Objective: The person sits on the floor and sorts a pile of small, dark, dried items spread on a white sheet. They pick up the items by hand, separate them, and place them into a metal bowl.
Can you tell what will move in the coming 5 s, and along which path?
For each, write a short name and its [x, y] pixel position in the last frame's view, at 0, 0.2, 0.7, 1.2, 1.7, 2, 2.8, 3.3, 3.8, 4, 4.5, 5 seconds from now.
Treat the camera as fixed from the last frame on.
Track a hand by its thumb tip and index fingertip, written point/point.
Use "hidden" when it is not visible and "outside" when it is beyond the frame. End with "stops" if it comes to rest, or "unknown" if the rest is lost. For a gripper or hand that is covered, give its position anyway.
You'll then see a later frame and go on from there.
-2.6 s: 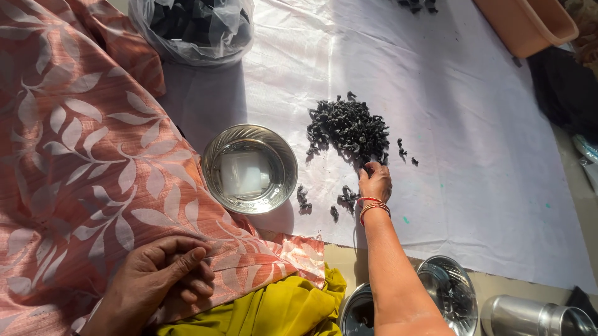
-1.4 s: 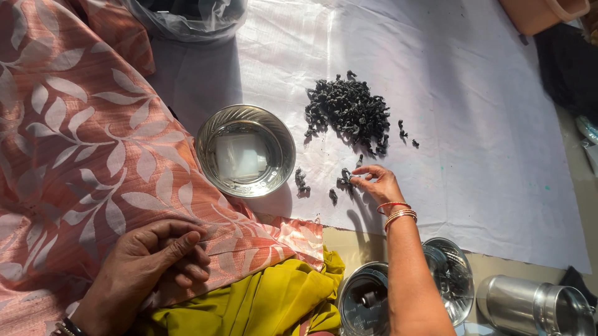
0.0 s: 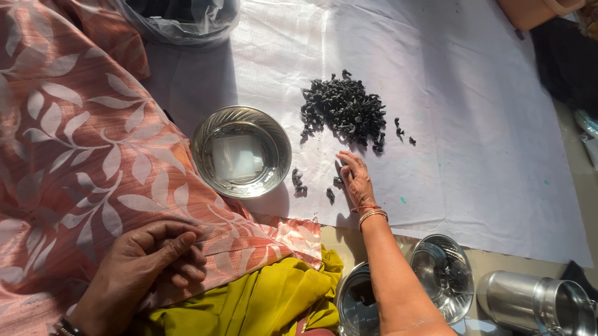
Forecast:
small bunch of dark dried pieces: [340, 179] [329, 185] [381, 186] [376, 198] [377, 192] [379, 196] [368, 191] [378, 197] stops
small bunch of dark dried pieces: [298, 181] [298, 181] [298, 181] [298, 181] [298, 181] [298, 181] [298, 181] [298, 181] [298, 181] [300, 184] [310, 191] [304, 179]
left hand: [185, 235]/[198, 237] [179, 237]/[192, 240] [188, 242]/[201, 240] [186, 241]/[200, 237] [176, 234]/[191, 230] [177, 230]/[193, 230] [175, 235]/[190, 232] [172, 238]/[187, 236] [176, 239]/[190, 238] [175, 239]/[190, 237] [175, 238]/[189, 234] [184, 229]/[190, 226]
right hand: [344, 163]/[340, 156] [319, 193]/[325, 170] [379, 180]/[379, 175] [377, 193]/[377, 183] [389, 190]/[390, 181] [368, 194]/[377, 178] [353, 188]/[355, 177] [332, 179]/[332, 168] [328, 178]/[331, 170] [301, 191]/[302, 180] [321, 181]/[319, 171] [318, 174]/[303, 161]

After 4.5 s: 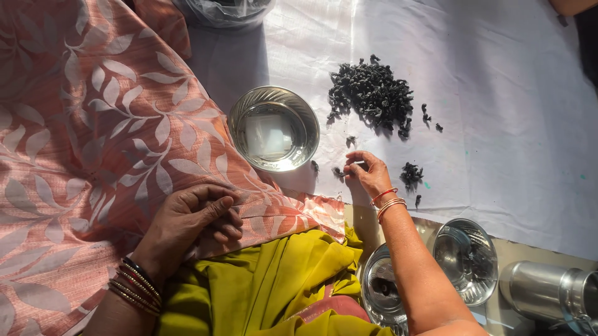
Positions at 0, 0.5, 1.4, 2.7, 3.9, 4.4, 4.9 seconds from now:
small bunch of dark dried pieces: [343, 172] [339, 158] [339, 144] [328, 156] stops
left hand: [226, 198]/[237, 197] [235, 190]/[238, 189] [247, 167]/[229, 160] [244, 165]/[227, 160] [245, 163]/[230, 159] stops
right hand: [353, 164]/[351, 155] [349, 158]/[336, 144] [340, 145]/[334, 134] [362, 116]/[365, 114] [361, 118]/[358, 114] [353, 129]/[351, 128] [346, 113]/[349, 113]

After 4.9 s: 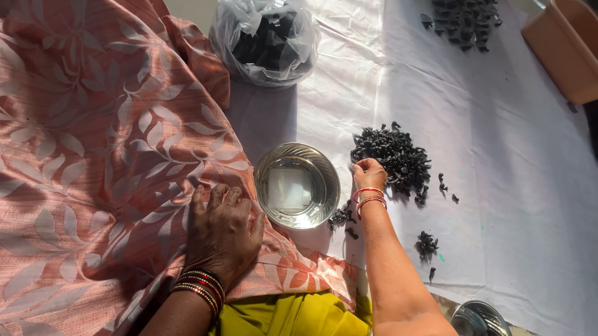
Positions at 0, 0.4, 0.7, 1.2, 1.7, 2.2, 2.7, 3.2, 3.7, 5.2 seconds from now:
steel bowl with fluted rim: [296, 186] [296, 186] [296, 184] [273, 157] stops
small bunch of dark dried pieces: [341, 216] [341, 216] [338, 214] [329, 192] [319, 170] stops
small bunch of dark dried pieces: hidden hidden hidden hidden [360, 151] [361, 198] [349, 207] [346, 206] [340, 209] [340, 209]
right hand: [355, 166]/[358, 166] [362, 189]/[360, 182] [328, 219]/[334, 194] [302, 170]/[314, 149] [358, 162]/[353, 145] [361, 201]/[359, 189] [359, 211]/[359, 201] [363, 206]/[363, 197] [383, 201]/[383, 204] [366, 195]/[366, 187]

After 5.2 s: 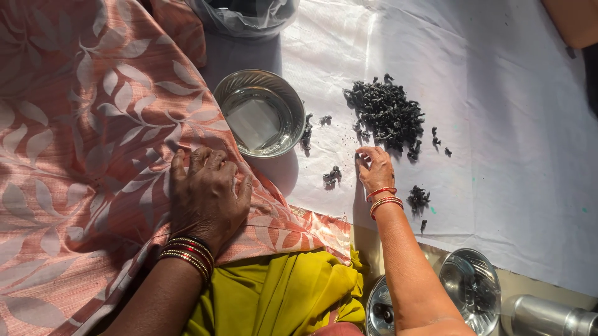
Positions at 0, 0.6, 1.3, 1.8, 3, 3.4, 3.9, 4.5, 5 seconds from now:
small bunch of dark dried pieces: [333, 175] [334, 175] [333, 176] [345, 184] [365, 181] [365, 181] [365, 181] [319, 170] [326, 176]
right hand: [359, 161]/[359, 153] [346, 179]/[335, 164] [341, 177]/[334, 170] [343, 181]/[341, 174] [378, 161]/[379, 158] [361, 141]/[365, 140] [379, 162]/[382, 150] [314, 169]/[315, 162] [376, 151]/[378, 141]

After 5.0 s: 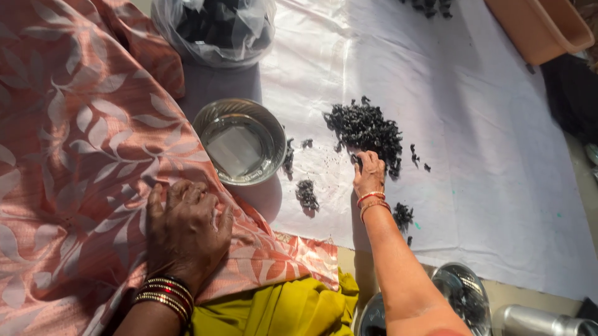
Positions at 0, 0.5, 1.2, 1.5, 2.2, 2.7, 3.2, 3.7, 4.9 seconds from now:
small bunch of dark dried pieces: [358, 161] [356, 204] [353, 204] [353, 203] [345, 196] [351, 202] stops
right hand: [357, 166]/[358, 156] [364, 199]/[361, 194] [356, 200]/[359, 190] [352, 204]/[360, 191] [345, 191]/[344, 186] [358, 190]/[355, 186] [338, 205]/[342, 198] [357, 165]/[351, 144] [370, 172]/[371, 168]

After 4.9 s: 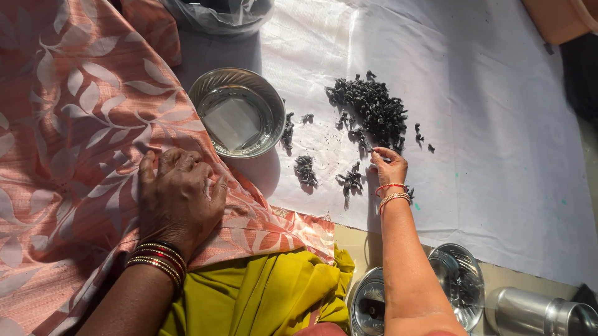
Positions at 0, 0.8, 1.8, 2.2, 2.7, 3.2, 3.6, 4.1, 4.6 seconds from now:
right hand: [373, 153]/[374, 149] [371, 160]/[371, 155] [376, 153]/[376, 151] [374, 166]/[372, 162] [376, 170]/[369, 163] [334, 178]/[339, 172] [373, 161]/[374, 157] [381, 162]/[380, 159] [379, 158]/[375, 154]

